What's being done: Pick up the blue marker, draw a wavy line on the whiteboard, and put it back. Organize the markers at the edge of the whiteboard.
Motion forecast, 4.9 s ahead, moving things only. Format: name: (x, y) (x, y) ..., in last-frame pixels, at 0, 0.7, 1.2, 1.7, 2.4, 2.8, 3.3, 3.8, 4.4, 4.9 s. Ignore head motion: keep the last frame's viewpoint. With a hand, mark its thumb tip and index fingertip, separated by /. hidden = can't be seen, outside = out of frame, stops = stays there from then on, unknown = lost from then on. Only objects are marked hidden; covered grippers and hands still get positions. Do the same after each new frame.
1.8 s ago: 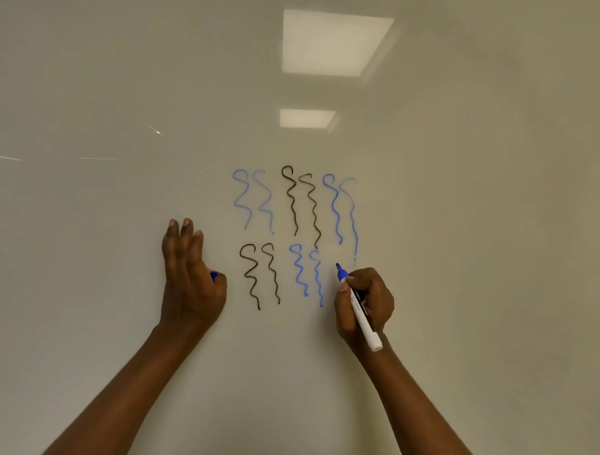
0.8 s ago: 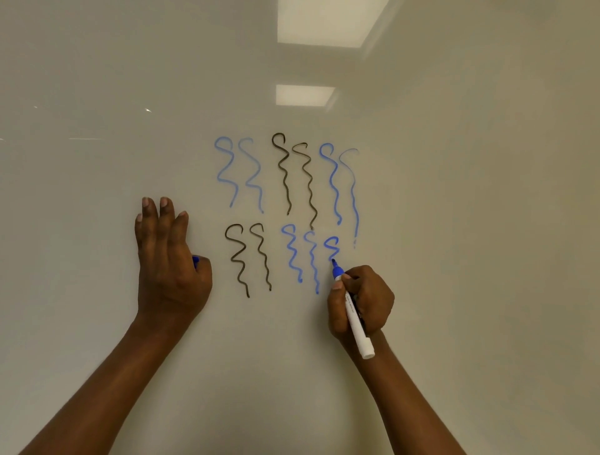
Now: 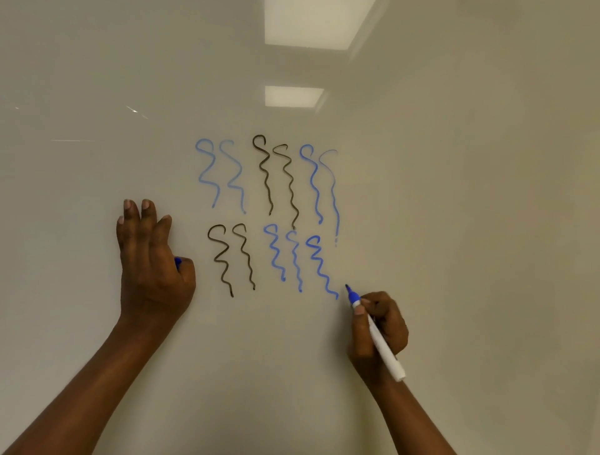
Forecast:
blue marker with black label: (376, 334) (365, 309) (378, 336) (378, 354) (353, 359) (297, 390) (280, 400) outside outside outside
blue marker cap: (178, 262) (178, 262) (177, 263) (177, 263) (193, 326) (241, 402) (256, 440) outside hidden hidden
left hand: (166, 254)/(162, 214) (167, 254)/(163, 217) (168, 254)/(164, 217) (167, 256)/(165, 219) (182, 328)/(171, 270) (233, 406)/(226, 344) (248, 417)/(250, 372) outside/(201, 439) outside outside
right hand: (363, 297)/(363, 311) (364, 274)/(363, 285) (376, 300)/(377, 317) (384, 318)/(384, 333) (349, 353)/(355, 364) (290, 410)/(286, 411) (272, 431)/(267, 430) outside outside outside

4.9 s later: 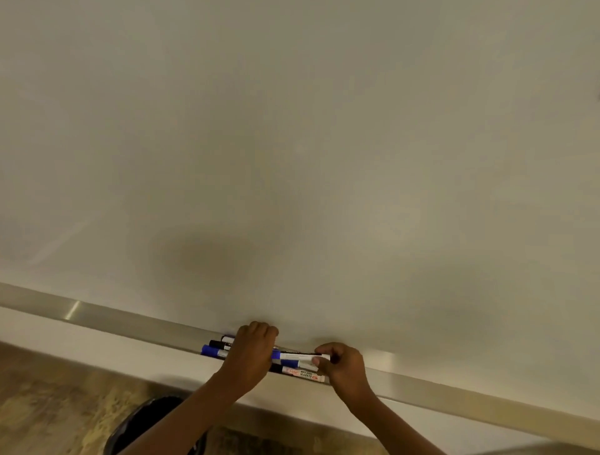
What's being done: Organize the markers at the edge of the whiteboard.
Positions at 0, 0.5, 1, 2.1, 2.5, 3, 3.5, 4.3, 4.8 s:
blue marker with black label: (302, 357) (311, 357) (304, 355) (527, 410) stops
white marker with blue cap: (302, 366) (306, 365) (302, 364) (525, 418) stops
black-capped marker with red logo: (299, 373) (295, 371) (292, 370) (527, 427) stops
slim blue marker with red logo: (229, 340) (256, 344) (254, 344) (441, 386) (477, 395) (474, 395) hidden hidden hidden
white marker with black cap: (220, 345) (247, 350) (245, 349) (435, 393) (471, 402) (465, 401) (459, 406) (446, 388) (405, 373)
white marker with blue cap: (217, 353) (244, 358) (242, 357) (438, 402) (475, 412) (468, 410) (462, 416) (450, 398) (407, 388)
left hand: (267, 386)/(273, 354) (243, 388)/(228, 359) (246, 383)/(222, 359) (419, 426)/(399, 386) (451, 430)/(436, 387) (440, 454)/(433, 408) (427, 439)/(423, 409) (410, 396)/(416, 386) (366, 374)/(366, 360)
right hand: (314, 360)/(315, 356) (325, 361)/(324, 351) (306, 386)/(309, 372) (436, 449)/(438, 404) (471, 446)/(474, 406) (470, 447)/(470, 407) (471, 452)/(472, 426) (440, 413)/(435, 392) (402, 389)/(405, 368)

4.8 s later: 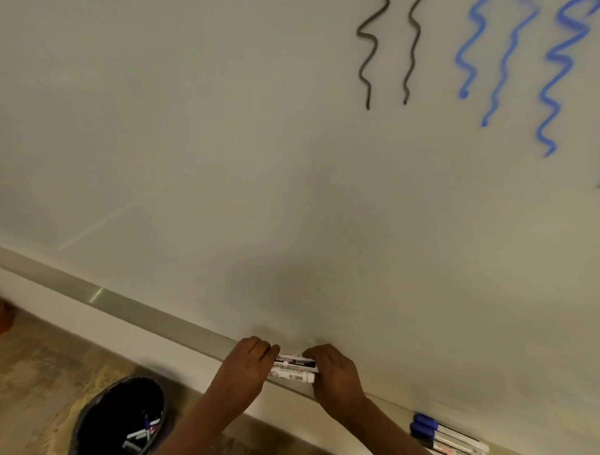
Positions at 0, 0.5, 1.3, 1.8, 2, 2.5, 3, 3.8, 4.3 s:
slim blue marker with red logo: hidden (250, 359) (271, 371) (283, 383) (283, 384) (283, 384) (276, 380) stops
white marker with black cap: (294, 362) (250, 370) (250, 383) (250, 397) (250, 397) (253, 397) (254, 391) (285, 367) (288, 374)
white marker with blue cap: (291, 374) (263, 379) (249, 384) (242, 392) (242, 390) (245, 389) (249, 384) (264, 382) (260, 384)
left hand: (267, 361)/(274, 349) (256, 355)/(258, 346) (242, 367)/(246, 370) (220, 412)/(229, 381) (219, 407)/(230, 379) (227, 403)/(233, 378) (244, 379)/(237, 377) (226, 412)/(241, 368) (221, 431)/(236, 380)
right hand: (303, 382)/(304, 361) (275, 378)/(281, 346) (296, 383)/(297, 381) (304, 399)/(302, 394) (303, 404)/(301, 397) (298, 423)/(302, 406) (285, 390)/(283, 381) (308, 378)/(304, 368) (306, 388)/(304, 381)

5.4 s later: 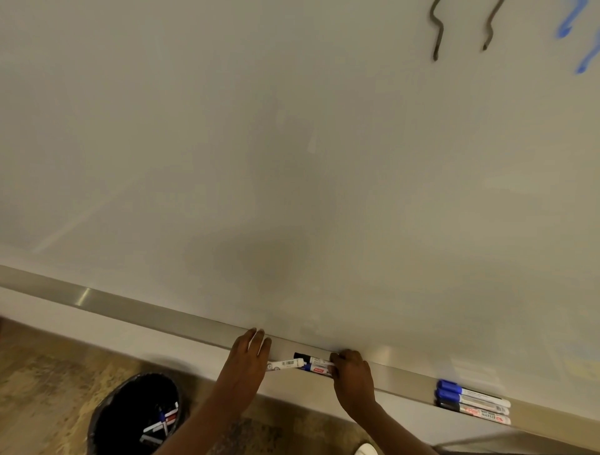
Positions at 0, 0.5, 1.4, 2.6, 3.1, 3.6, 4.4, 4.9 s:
blue marker with black label: (474, 394) (474, 394) (474, 394) (474, 394) (474, 394) (474, 394) (477, 397) (457, 388)
white marker with blue cap: (472, 402) (472, 402) (472, 402) (472, 402) (472, 402) (472, 402) (481, 406) (457, 397)
black-capped marker with red logo: (473, 412) (473, 412) (473, 412) (473, 412) (473, 412) (473, 412) (487, 417) (456, 406)
slim blue marker with red logo: (319, 370) (319, 370) (319, 370) (323, 368) (322, 368) (325, 371) (338, 382) (338, 382)
white marker with blue cap: (283, 364) (292, 365) (317, 351) (319, 354) (319, 354) (322, 356) (301, 346) (301, 346)
left hand: (252, 406)/(258, 362) (253, 407)/(260, 369) (269, 407)/(276, 372) (288, 415)/(297, 371) (295, 418)/(302, 374) (289, 408)/(303, 366) (351, 407)/(360, 369) (402, 421)/(382, 396)
right hand: (327, 391)/(330, 376) (298, 390)/(306, 355) (323, 394)/(332, 370) (323, 402)/(335, 375) (323, 407)/(333, 378) (333, 395)/(340, 376) (416, 430)/(436, 404) (476, 451)/(478, 409)

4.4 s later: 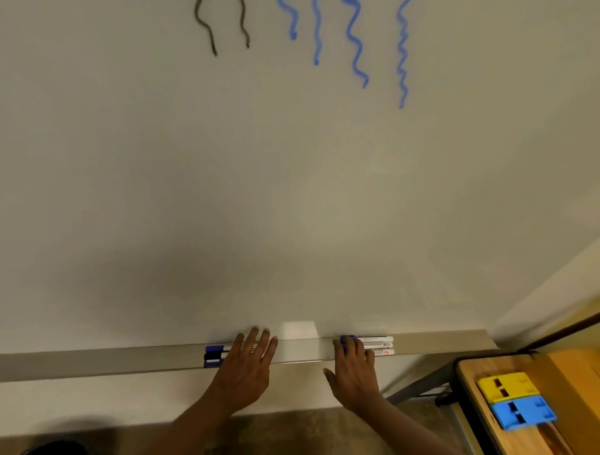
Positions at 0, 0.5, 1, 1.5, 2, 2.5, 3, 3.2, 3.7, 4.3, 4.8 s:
blue marker with black label: (367, 340) (360, 338) (359, 347) (339, 348) (305, 340) (282, 354) (290, 339) (292, 331) (281, 321) (295, 327) (300, 353)
white marker with blue cap: (370, 345) (358, 346) (354, 353) (333, 354) (299, 344) (280, 353) (288, 343) (288, 336) (278, 340) (262, 332) (246, 333)
black-capped marker with red logo: (375, 353) (358, 353) (353, 359) (335, 362) (301, 354) (281, 361) (288, 353) (285, 344) (273, 347) (257, 340) (243, 340)
left hand: (264, 384)/(269, 347) (308, 379)/(293, 365) (330, 398)/(317, 366) (320, 379)/(317, 355) (272, 367)/(275, 340) (252, 366)/(255, 341) (262, 362)/(267, 332) (265, 358)/(266, 325) (259, 361)/(256, 327) (242, 357)/(240, 324) (231, 372)/(224, 335)
right hand: (324, 383)/(338, 356) (374, 383)/(372, 349) (382, 377)/(374, 356) (342, 365)/(340, 355) (307, 362)/(298, 338) (293, 361)/(282, 341) (295, 347)/(291, 328) (291, 335)/(298, 328) (286, 328)/(284, 316) (292, 334)/(287, 330) (318, 385)/(308, 366)

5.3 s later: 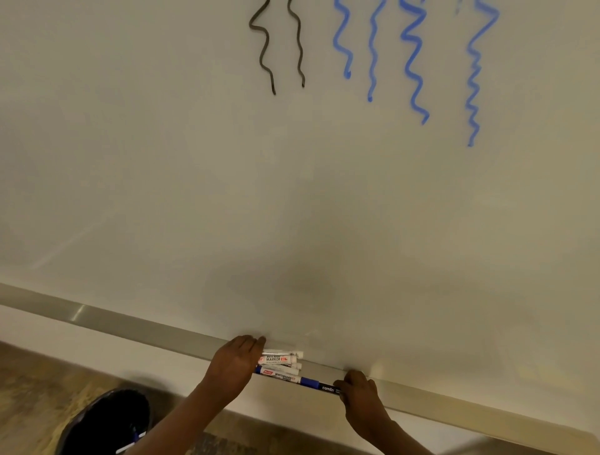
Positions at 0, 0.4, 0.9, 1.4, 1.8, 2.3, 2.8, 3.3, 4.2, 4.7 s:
white marker with blue cap: (280, 353) (280, 352) (283, 353) (296, 358) (298, 362) (307, 360) (325, 375) stops
black-capped marker with red logo: (276, 359) (275, 358) (277, 358) (292, 364) (288, 374) (297, 366) (280, 365) (277, 360) (278, 361) (281, 364)
left hand: (256, 388)/(259, 351) (256, 389)/(259, 352) (259, 387)/(261, 348) (274, 389)/(278, 351) (269, 387)/(276, 357) (275, 395)/(285, 347) (265, 380)/(262, 331) (264, 384)/(256, 330) (261, 390)/(250, 347) (262, 398)/(252, 352)
right hand: (345, 428)/(337, 408) (343, 426)/(338, 403) (337, 422)/(336, 393) (303, 376)/(305, 352) (313, 367)/(313, 359) (316, 372)/(318, 358) (342, 411)/(338, 385) (344, 392)/(340, 381) (343, 424)/(341, 404) (337, 420)/(338, 399)

